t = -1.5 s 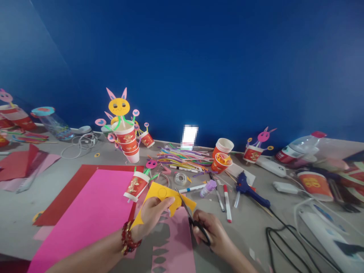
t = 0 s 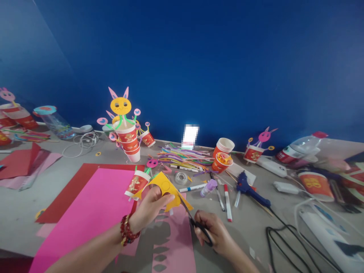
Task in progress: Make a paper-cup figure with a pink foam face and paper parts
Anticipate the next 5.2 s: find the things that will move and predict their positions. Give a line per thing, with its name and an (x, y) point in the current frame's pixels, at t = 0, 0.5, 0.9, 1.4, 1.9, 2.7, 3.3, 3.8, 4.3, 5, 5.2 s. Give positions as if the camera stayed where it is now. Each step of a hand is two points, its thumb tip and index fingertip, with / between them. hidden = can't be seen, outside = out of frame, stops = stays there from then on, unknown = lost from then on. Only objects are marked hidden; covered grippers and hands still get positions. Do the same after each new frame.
yellow paper sheet: (164, 187) (165, 186) (166, 185) (172, 181) (175, 182) (177, 182) (179, 182) (182, 182) (184, 184) (186, 187) (188, 188)
left hand: (175, 195)/(174, 198) (175, 194)/(174, 195) (174, 193)/(173, 192) (174, 192)/(171, 193) (179, 200)/(174, 199) (178, 199)/(175, 199) (178, 199)/(175, 197) (177, 197)/(176, 196) (176, 197)/(175, 197) (175, 195)/(176, 194) (177, 198)/(177, 197)

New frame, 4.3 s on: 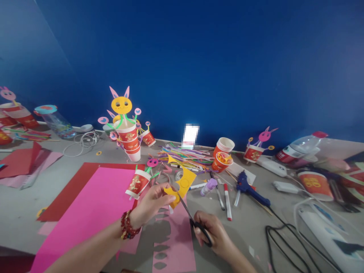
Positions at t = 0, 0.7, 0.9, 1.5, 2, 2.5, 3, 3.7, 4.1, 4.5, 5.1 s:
yellow paper sheet: (184, 183) (186, 186) (188, 187) (191, 191) (193, 194) (193, 197) (193, 199) (194, 200) stops
right hand: (193, 226)/(201, 232) (193, 227)/(201, 233) (192, 230)/(199, 233) (195, 231)/(199, 233) (195, 230)/(199, 234) (195, 230)/(201, 233) (193, 234)/(200, 233) stops

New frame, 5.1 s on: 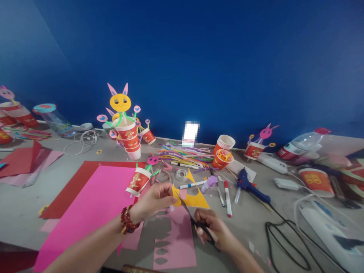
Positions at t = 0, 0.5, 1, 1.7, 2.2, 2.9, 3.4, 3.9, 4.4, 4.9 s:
yellow paper sheet: (195, 199) (195, 202) (195, 202) (196, 201) (197, 205) stops
right hand: (196, 230)/(203, 228) (197, 230)/(203, 230) (195, 227)/(203, 229) (196, 226)/(197, 230) (196, 227)/(196, 229) (195, 225)/(196, 232) (196, 224)/(199, 234) (195, 224)/(199, 233) (196, 224)/(197, 232) (196, 224)/(199, 235)

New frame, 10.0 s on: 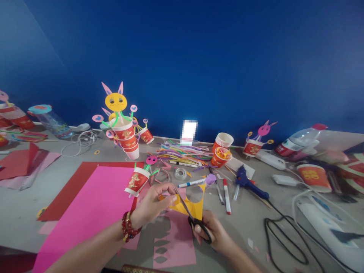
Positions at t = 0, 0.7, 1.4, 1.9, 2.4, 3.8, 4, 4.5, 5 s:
black-handled scissors: (191, 217) (190, 218) (191, 218) (191, 218) (191, 218) (190, 243) (192, 246) (195, 253) (202, 240)
yellow paper sheet: (191, 207) (189, 208) (190, 208) (191, 208) (190, 208) (181, 213) stops
small yellow paper circle: hidden hidden hidden hidden hidden (174, 189) (176, 193) (181, 194) (180, 193)
left hand: (178, 196)/(174, 201) (178, 198)/(175, 204) (178, 197)/(175, 202) (176, 196)/(174, 200) (177, 198)/(174, 201) (172, 186)/(171, 191) (176, 189)/(175, 194) (180, 189)/(179, 196) (175, 201)/(175, 202)
right hand: (195, 224)/(199, 236) (194, 227)/(195, 233) (195, 226)/(198, 235) (195, 227)/(197, 234) (194, 228)/(195, 233) outside/(199, 246) outside/(202, 251) outside/(203, 259) outside/(200, 251)

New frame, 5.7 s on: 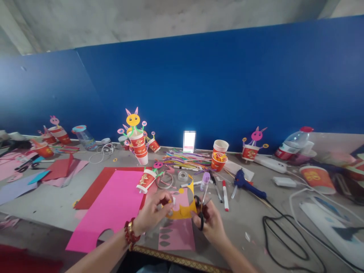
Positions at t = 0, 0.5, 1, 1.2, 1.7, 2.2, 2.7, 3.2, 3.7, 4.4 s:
black-handled scissors: (201, 206) (197, 196) (199, 182) (193, 187) (195, 191) (195, 191) (198, 203) (180, 201) stops
yellow paper sheet: (184, 211) (186, 213) (179, 196) (180, 192) (181, 201) (181, 204) (177, 186) (175, 182) (184, 191) (186, 193)
left hand: (174, 203)/(171, 208) (186, 208)/(183, 207) (177, 184)/(174, 189) (174, 181)/(173, 185) (174, 190)/(177, 191) (180, 195)/(179, 199) (167, 173)/(169, 176) (162, 175)/(165, 175) (170, 183)/(173, 184) (171, 184)/(173, 185)
right hand: (191, 214)/(194, 206) (186, 206)/(191, 197) (188, 189)/(191, 183) (184, 191)/(187, 186) (184, 200)/(189, 192) (186, 197)/(189, 193) (187, 211)/(193, 200) (176, 207)/(183, 211) (178, 201)/(179, 206) (178, 201)/(180, 207)

